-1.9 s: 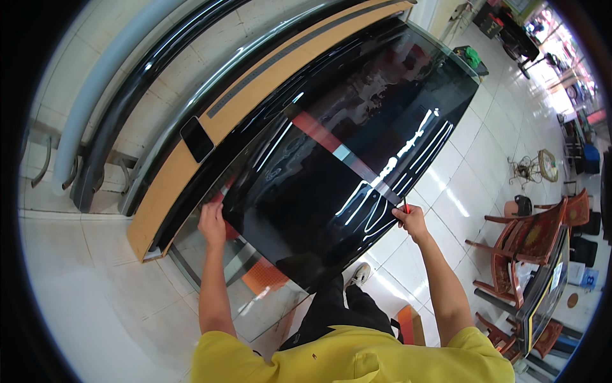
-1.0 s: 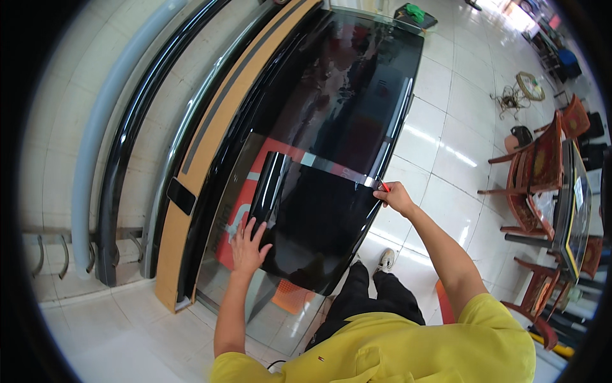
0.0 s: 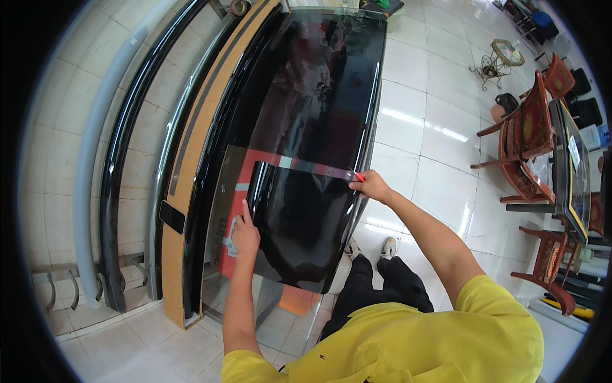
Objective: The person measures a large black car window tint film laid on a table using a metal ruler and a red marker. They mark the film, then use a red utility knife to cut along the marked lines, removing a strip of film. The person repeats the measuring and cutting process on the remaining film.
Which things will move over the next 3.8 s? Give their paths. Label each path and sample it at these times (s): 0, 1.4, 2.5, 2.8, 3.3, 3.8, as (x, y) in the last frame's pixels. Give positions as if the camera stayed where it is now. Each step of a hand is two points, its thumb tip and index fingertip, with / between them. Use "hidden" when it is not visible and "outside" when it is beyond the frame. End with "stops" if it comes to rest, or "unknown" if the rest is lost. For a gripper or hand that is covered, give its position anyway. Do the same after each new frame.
small piece of black tint film: (299, 227) (318, 242) (296, 231) (302, 232) (307, 236) (314, 234)
red utility knife: (360, 177) (362, 200) (359, 198) (367, 202) (363, 197) (364, 188)
left hand: (251, 228)/(241, 201) (289, 243)/(282, 219) (253, 216)/(244, 191) (263, 228)/(258, 214) (273, 235)/(261, 209) (290, 250)/(288, 230)
right hand: (349, 185)/(357, 189) (352, 211)/(356, 213) (352, 211)/(356, 210) (362, 216)/(366, 214) (357, 213)/(362, 212) (349, 193)/(354, 197)

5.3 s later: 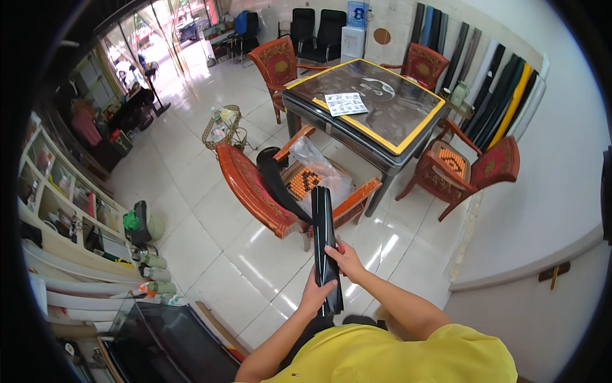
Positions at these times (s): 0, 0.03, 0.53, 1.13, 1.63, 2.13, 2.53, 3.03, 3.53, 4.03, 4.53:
small piece of black tint film: (325, 247) (325, 241) (319, 186) (305, 185) (306, 177) (309, 174) (309, 174) hidden hidden hidden hidden
large black tint film sheet on a roll: (172, 345) (172, 345) (172, 345) (172, 345) (172, 345) (172, 345) (172, 345) (172, 345) (172, 345) (185, 369) (179, 369)
red utility knife: (341, 249) (340, 243) (323, 182) (308, 179) hidden hidden hidden (188, 299) (140, 279) (135, 274) (131, 285)
left hand: (336, 285)/(324, 268) (337, 277)/(323, 259) (309, 252)/(305, 249) (327, 321)/(323, 324) (328, 317)/(323, 320) (335, 328)/(331, 331) (338, 370)/(335, 372) outside outside outside outside
right hand: (325, 250)/(326, 247) (324, 246)/(325, 239) (316, 192)/(317, 190) (302, 185)/(302, 182) (321, 187)/(316, 175) (327, 173)/(328, 167) (276, 157)/(273, 152) (188, 309)/(193, 309) (142, 284)/(145, 284) (136, 281)/(140, 281) (135, 291)/(137, 288)

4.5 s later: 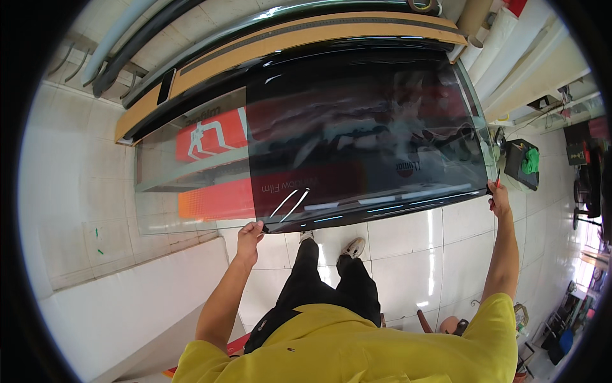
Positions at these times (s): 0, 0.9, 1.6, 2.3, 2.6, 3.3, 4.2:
large black tint film sheet on a roll: (368, 144) (370, 160) (365, 158) (336, 135) stops
red utility knife: (497, 182) (498, 213) (486, 224) (449, 249) (394, 260) (332, 310) (306, 305)
left hand: (261, 221)/(260, 229) (268, 255)/(267, 262) (275, 266)/(276, 263) (128, 184)/(157, 153) (124, 136)/(152, 112) (146, 127)/(174, 113) (189, 108)/(209, 102)
right hand: (489, 179)/(489, 186) (491, 210)/(488, 214) (479, 220)/(477, 224) (446, 241)/(443, 237) (388, 253)/(388, 248) (328, 305)/(325, 304) (299, 298)/(298, 299)

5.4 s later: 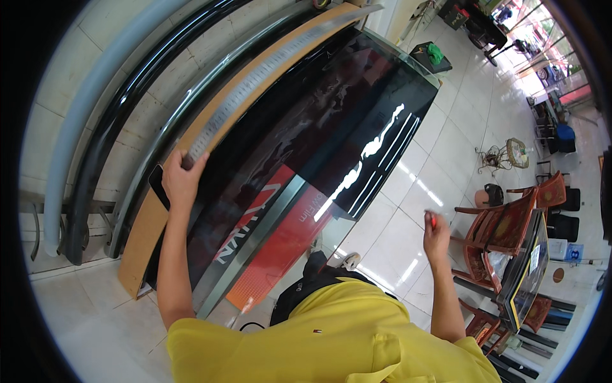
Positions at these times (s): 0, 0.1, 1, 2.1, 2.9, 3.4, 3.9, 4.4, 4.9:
large black tint film sheet on a roll: (339, 124) (339, 124) (339, 124) (339, 124) (320, 137) (324, 135) (329, 131) (332, 131) (358, 133)
long metal ruler: (263, 69) (297, 85) (322, 211) (314, 201) (318, 213) (321, 220) (360, 204) (421, 200) (429, 218)
red utility knife: (433, 221) (447, 211) (390, 258) (378, 238) (388, 246) (399, 255) (424, 261) (450, 269) (453, 280)
left hand: (206, 155)/(187, 159) (220, 174)/(198, 175) (279, 181)/(284, 166) (265, 166)/(262, 156) (214, 156)/(205, 143) (215, 157)/(197, 147) (184, 176)/(201, 163) (201, 170)/(186, 163) (319, 219)/(318, 215)
right hand: (428, 216)/(428, 214) (441, 204)/(441, 195) (381, 260)/(382, 266) (370, 238)/(370, 246) (379, 246)/(378, 253) (389, 255)/(389, 262) (417, 260)/(415, 268) (443, 266)/(439, 273) (447, 277)/(443, 283)

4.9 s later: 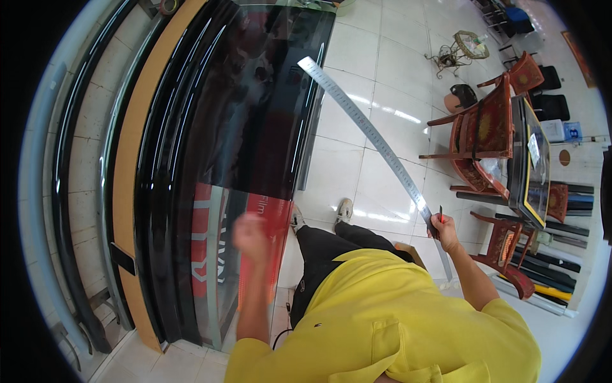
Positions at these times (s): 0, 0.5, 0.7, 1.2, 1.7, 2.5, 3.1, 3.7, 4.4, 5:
large black tint film sheet on a roll: (249, 110) (246, 109) (247, 109) (250, 116) (253, 112) (261, 112) (235, 124) stops
long metal ruler: (387, 153) (413, 131) (404, 133) (383, 120) (364, 124) (304, 177) (253, 203) (254, 201) stops
red utility knife: (441, 216) (457, 206) (459, 199) (452, 183) (442, 183) (388, 192) (334, 210) (343, 214) (346, 204) (349, 203)
left hand: (250, 218)/(250, 214) (298, 188)/(297, 192) (307, 188)/(307, 190) (324, 189)/(331, 199) (324, 191)/(331, 195) (334, 200)/(334, 201) (194, 196)/(184, 187) (202, 188)/(194, 180) stops
right hand: (432, 215)/(430, 223) (449, 204)/(450, 212) (451, 198)/(452, 206) (443, 183)/(444, 190) (433, 185)/(434, 191) (382, 198)/(383, 205) (325, 214)/(327, 221) (333, 217)/(338, 223) (336, 210)/(344, 217) (340, 210)/(349, 217)

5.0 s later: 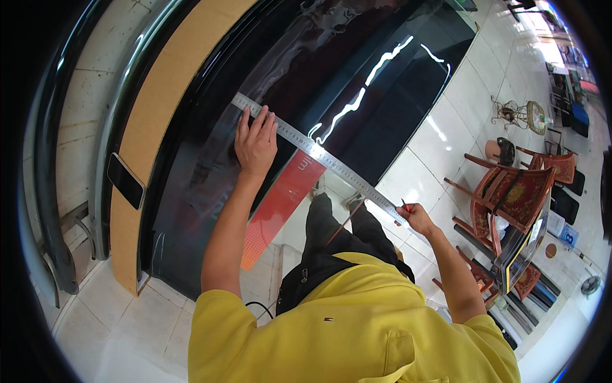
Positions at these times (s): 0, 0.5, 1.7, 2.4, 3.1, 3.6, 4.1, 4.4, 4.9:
red utility knife: (406, 207) (407, 207) (406, 206) (406, 207) (264, 100) (259, 95) (260, 96) (258, 96) (326, 144)
left hand: (275, 124)/(272, 114) (276, 125)/(275, 115) (273, 125)/(270, 117) (275, 125)/(272, 114) (276, 125)/(256, 110) stops
right hand: (396, 209)/(399, 218) (396, 210)/(402, 220) (396, 209)/(399, 218) (398, 209)/(402, 216) (271, 106)/(275, 105) (264, 100)/(272, 102) (265, 103)/(272, 104) (263, 110)/(273, 107) (336, 158)/(335, 148)

